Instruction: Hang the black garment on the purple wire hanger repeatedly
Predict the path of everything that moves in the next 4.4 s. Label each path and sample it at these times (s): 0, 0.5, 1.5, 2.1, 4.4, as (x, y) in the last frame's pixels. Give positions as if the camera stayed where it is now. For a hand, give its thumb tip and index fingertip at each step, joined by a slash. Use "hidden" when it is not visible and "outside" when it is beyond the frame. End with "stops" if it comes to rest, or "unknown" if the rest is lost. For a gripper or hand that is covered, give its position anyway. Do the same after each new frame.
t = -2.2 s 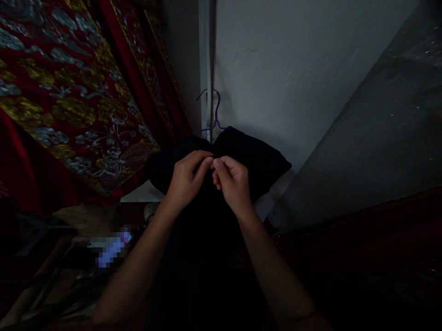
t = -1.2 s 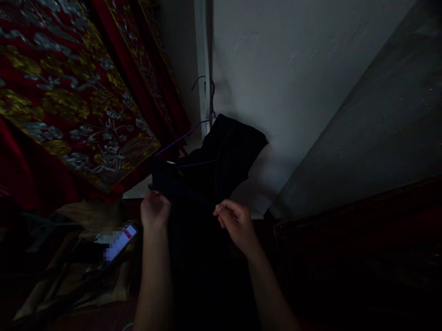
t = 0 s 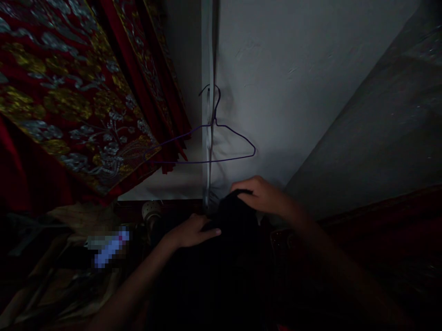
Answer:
black garment: (211, 267) (206, 253) (209, 247) (210, 234) (218, 215)
purple wire hanger: (211, 137) (211, 137) (229, 138) (230, 134) (214, 128)
left hand: (222, 232)/(222, 231) (203, 236)/(199, 232) (175, 196)/(172, 195) (178, 167)/(173, 166) (158, 152)/(163, 150)
right hand: (237, 196)/(235, 203) (226, 162)/(223, 165) (246, 168)/(248, 174) (245, 170)/(253, 178) (288, 145)/(264, 152)

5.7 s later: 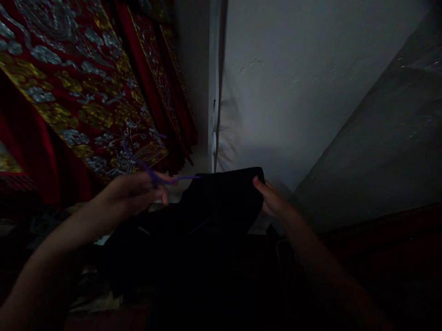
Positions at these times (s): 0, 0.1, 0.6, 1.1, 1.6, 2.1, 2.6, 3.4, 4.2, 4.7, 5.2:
black garment: (204, 248) (200, 234) (221, 206) (223, 217) (216, 219) (217, 223) (215, 216) (218, 222) (214, 217) (195, 223) (204, 241)
purple wire hanger: (170, 163) (166, 165) (209, 120) (216, 132) (213, 137) stops
right hand: (249, 174)/(239, 184) (254, 162)/(241, 172) (287, 133)/(279, 120) (287, 167)/(280, 155) (273, 169)/(265, 169) (271, 166)/(268, 163) (209, 226)/(213, 231) (213, 172)/(216, 182) (218, 163)/(219, 175) (209, 212)/(210, 224) (226, 215)/(224, 227)

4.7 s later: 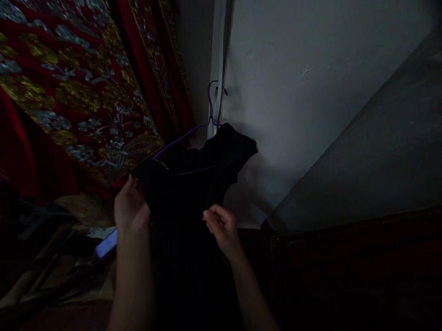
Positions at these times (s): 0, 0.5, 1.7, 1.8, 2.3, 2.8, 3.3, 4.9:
black garment: (192, 221) (200, 238) (216, 266) (214, 262) (211, 251) (215, 242) (203, 230) (215, 216)
left hand: (137, 183)/(141, 181) (170, 205)/(171, 205) (212, 227)/(210, 230) (208, 221)/(208, 222) (209, 218)/(215, 207) (197, 221)/(193, 223) (169, 189)/(165, 186) (170, 136)/(172, 144)
right hand: (207, 210)/(207, 222) (224, 213)/(222, 224) (244, 208)/(238, 210) (248, 194)/(239, 192) (237, 150)/(220, 169) (260, 138)/(229, 153) (240, 152)/(250, 165) unknown

